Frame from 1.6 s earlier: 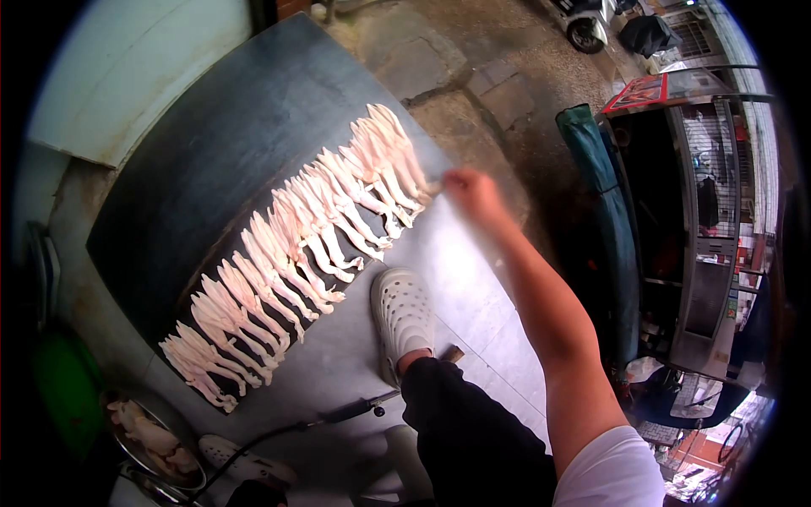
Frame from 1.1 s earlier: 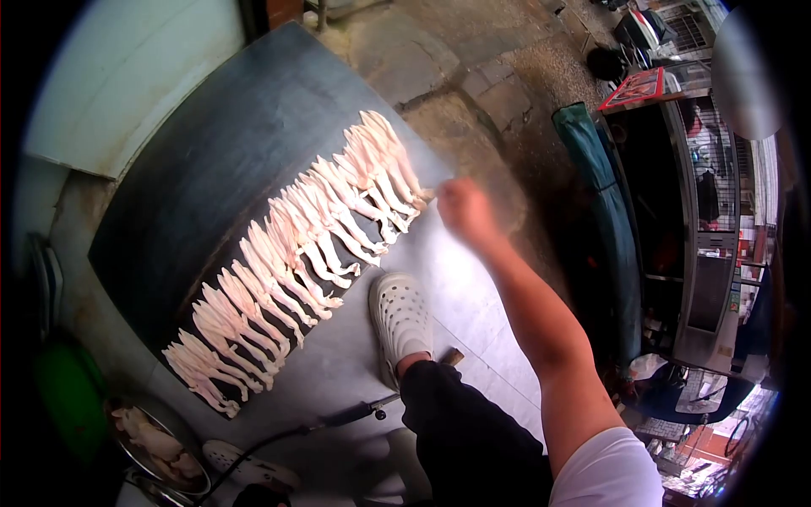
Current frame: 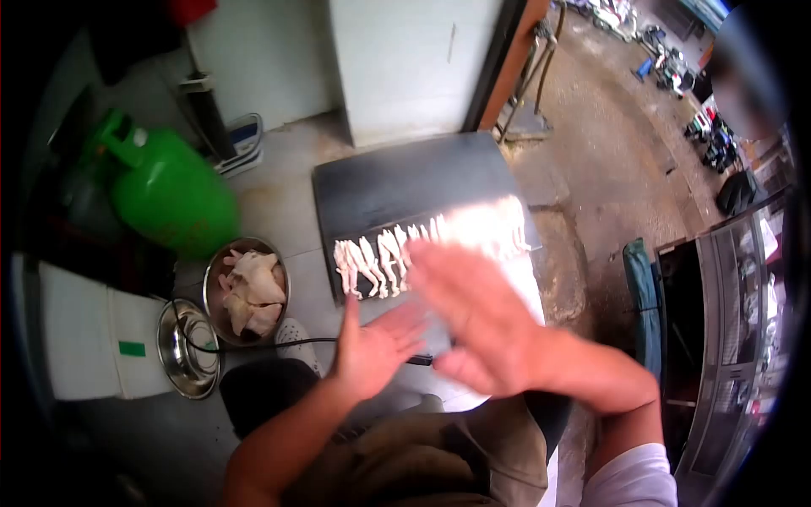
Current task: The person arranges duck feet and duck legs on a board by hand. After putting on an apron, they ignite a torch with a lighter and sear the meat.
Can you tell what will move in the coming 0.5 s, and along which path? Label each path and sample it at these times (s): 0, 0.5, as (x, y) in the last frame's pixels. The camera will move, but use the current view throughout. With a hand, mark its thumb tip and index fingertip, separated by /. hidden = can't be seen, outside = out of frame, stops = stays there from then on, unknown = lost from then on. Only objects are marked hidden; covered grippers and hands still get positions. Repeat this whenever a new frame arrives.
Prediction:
left hand: (345, 299)/(414, 303) outside/(345, 506)
right hand: (433, 350)/(417, 285) (418, 467)/(419, 452)

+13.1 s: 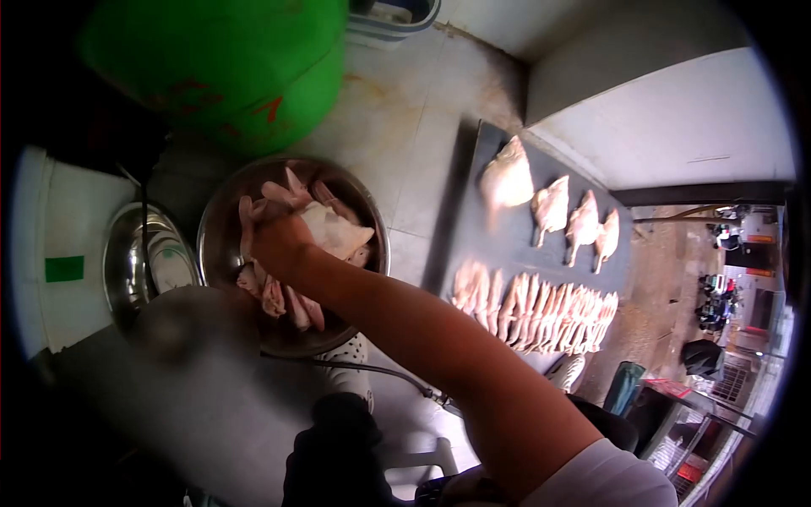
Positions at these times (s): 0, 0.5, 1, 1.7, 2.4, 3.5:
raw duck leg: (607, 237) (607, 237) (607, 237) (607, 237) (625, 239) (626, 241)

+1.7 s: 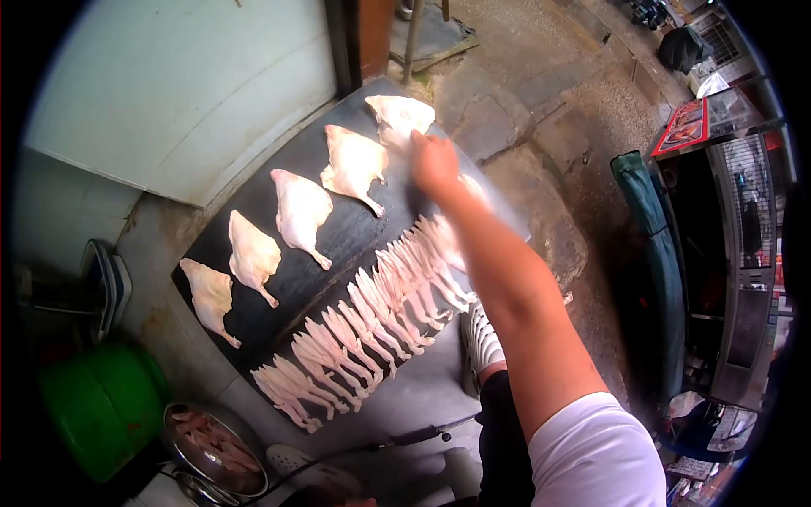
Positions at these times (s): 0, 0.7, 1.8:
raw duck leg: (354, 165) (340, 157) (308, 189)
left hand: outside/(371, 503) outside/(370, 504) outside
right hand: (423, 151)/(415, 142) (329, 201)/(323, 182) (236, 283)/(219, 244)

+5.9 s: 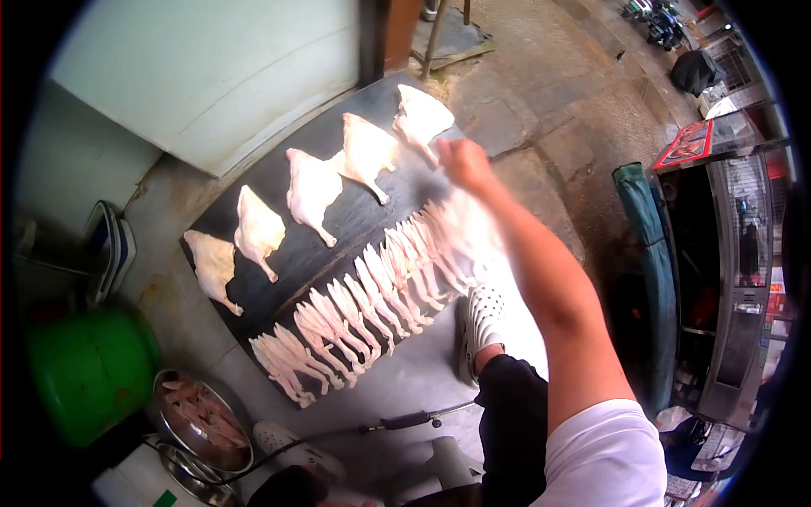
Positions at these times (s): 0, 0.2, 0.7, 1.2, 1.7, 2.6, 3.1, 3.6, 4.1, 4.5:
gas torch with hose: (422, 417) (422, 417) (422, 417) (423, 418) (402, 464) outside outside outside outside outside
left hand: outside outside (384, 485)/(383, 479) (417, 424)/(416, 420) (389, 475)/(388, 470) outside unknown
right hand: (448, 143)/(449, 156) (509, 176)/(498, 159) (659, 403)/(668, 384) outside/(551, 500) outside outside outside outside outside outside

